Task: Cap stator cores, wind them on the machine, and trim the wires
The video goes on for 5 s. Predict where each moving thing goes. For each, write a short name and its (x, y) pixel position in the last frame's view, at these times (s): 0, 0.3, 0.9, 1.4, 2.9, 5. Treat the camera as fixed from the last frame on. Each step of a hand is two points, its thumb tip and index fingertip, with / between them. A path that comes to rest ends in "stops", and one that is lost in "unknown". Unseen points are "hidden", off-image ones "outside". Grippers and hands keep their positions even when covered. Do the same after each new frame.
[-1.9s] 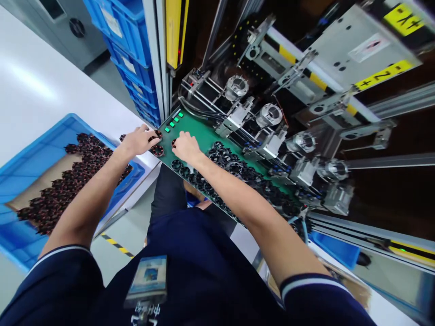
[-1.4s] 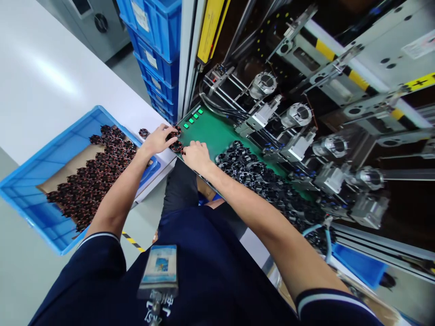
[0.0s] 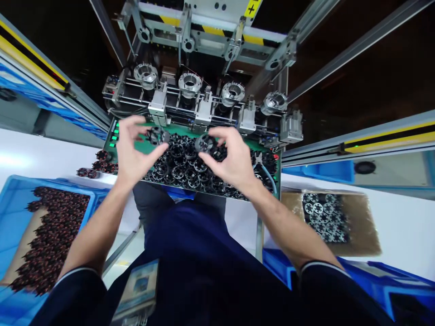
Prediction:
steel stator core with black caps: (157, 137) (152, 81) (159, 96) (167, 150) (158, 89) (98, 154)
steel stator core with black caps: (206, 145) (214, 97) (207, 107) (221, 147) (206, 99) (189, 81)
left hand: (170, 146)/(149, 124) (167, 98)/(150, 81) (163, 98)/(155, 92) (170, 149)/(180, 129) (170, 110)/(162, 84) (102, 161)/(117, 143)
right hand: (200, 153)/(205, 135) (201, 107)/(211, 93) (206, 105)/(206, 98) (221, 162)/(212, 129) (193, 108)/(204, 94) (113, 163)/(109, 145)

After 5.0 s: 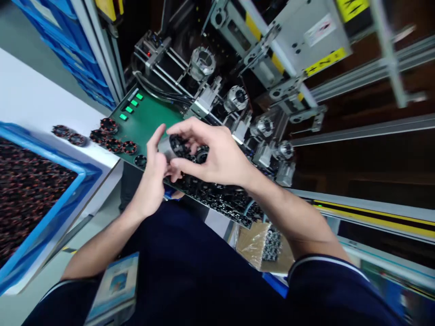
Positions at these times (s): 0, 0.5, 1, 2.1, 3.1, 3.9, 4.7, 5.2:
steel stator core with black caps: (174, 148) (206, 53) hidden (206, 50) stops
steel stator core with black caps: hidden hidden hidden (207, 157) (262, 126) (335, 203) (270, 123) (272, 131)
steel stator core with black caps: hidden hidden hidden (221, 162) (290, 155) (348, 217) (308, 151) (301, 150)
left hand: (157, 152)/(161, 127) (117, 160)/(133, 155) (73, 161)/(92, 162) (212, 162)/(206, 159) (268, 139)/(259, 120) (381, 212)/(327, 189) (269, 143)/(269, 121) (276, 148)/(273, 125)
right hand: (171, 160)/(165, 131) (200, 60)/(205, 45) unknown

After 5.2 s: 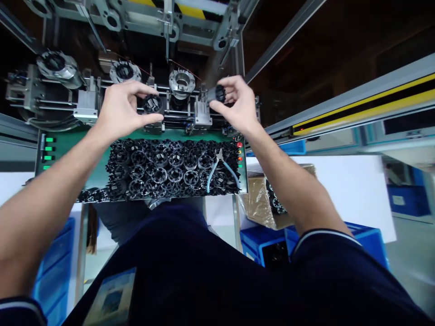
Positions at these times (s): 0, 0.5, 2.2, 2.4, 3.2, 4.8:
steel stator core with black caps: (152, 104) (135, 203) hidden (182, 78) (179, 80) (183, 82)
steel stator core with black caps: (217, 94) (241, 69) hidden hidden (231, 86) (231, 86)
copper-wound stator: (70, 192) (70, 192) (70, 192) (70, 192) (70, 192) (56, 194)
left hand: (169, 119)/(155, 94) (142, 204)/(128, 192) (18, 87)/(13, 78) (51, 74)/(34, 59) (70, 97)/(45, 50) (73, 197)/(74, 195)
right hand: (207, 105)/(216, 84) (230, 83)/(240, 62) unknown

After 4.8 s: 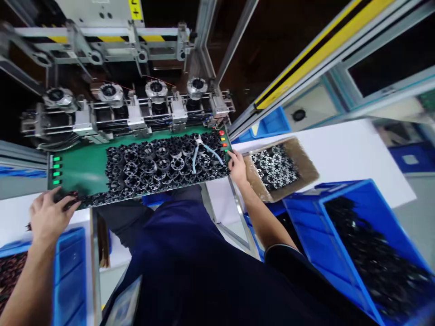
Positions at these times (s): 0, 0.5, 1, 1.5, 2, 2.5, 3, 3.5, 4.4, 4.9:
blue-handled cutting pliers: (200, 148) (200, 148) (202, 148) (206, 152) (133, 204) (112, 216) (121, 211) (116, 216) (140, 233) (142, 230)
copper-wound stator: (67, 199) (86, 209) (110, 222) (117, 223) (122, 225) (118, 233) (124, 230) (123, 228) (117, 228) (123, 226)
right hand: (226, 159)/(226, 152) (233, 160)/(228, 149) (208, 149)/(210, 149) (213, 152)/(217, 148) (138, 211)/(137, 212) (110, 241)/(124, 230) (117, 238)/(129, 228) (130, 238)/(147, 226) (146, 238)/(133, 233) (149, 235)/(136, 232)

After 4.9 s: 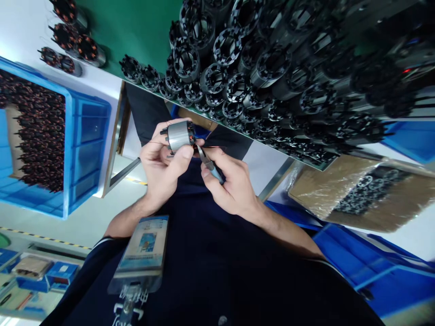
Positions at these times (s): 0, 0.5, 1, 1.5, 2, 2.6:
blue-handled cutting pliers: (208, 163) (201, 137) (206, 141) (204, 138) (189, 136) (194, 143)
copper-wound stator: (180, 137) (172, 134) outside (6, 135) (8, 124) hidden
copper-wound stator: (90, 49) (90, 49) (90, 49) (90, 49) (90, 49) (88, 59)
left hand: (186, 156)/(188, 149) (180, 127)/(177, 139) outside (7, 124)/(14, 131) (16, 119)/(12, 121) (107, 80)/(97, 66)
right hand: (203, 171)/(188, 156) (203, 146)/(195, 143) (204, 151)/(201, 146) (197, 146)/(200, 143) (181, 144)/(187, 140) (187, 153)/(186, 146)

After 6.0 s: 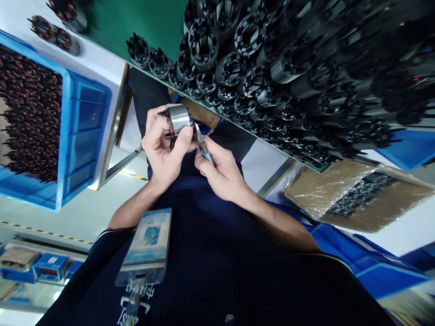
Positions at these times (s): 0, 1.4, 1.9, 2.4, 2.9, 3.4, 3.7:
blue-handled cutting pliers: (203, 147) (195, 142) (201, 140) (251, 134) (402, 143) (314, 129) (303, 130)
copper-wound stator: (179, 121) outside hidden hidden hidden hidden hidden
copper-wound stator: (67, 9) (67, 9) (66, 24) (106, 50) (229, 130) (207, 134) (198, 135)
left hand: (189, 129)/(184, 134) outside (86, 34)/(76, 35) unknown
right hand: (197, 162)/(190, 160) (188, 146)/(187, 145) (192, 146)/(190, 144) (215, 132)/(203, 129) (262, 146)/(243, 141) (233, 150)/(225, 148) (223, 151)/(217, 137)

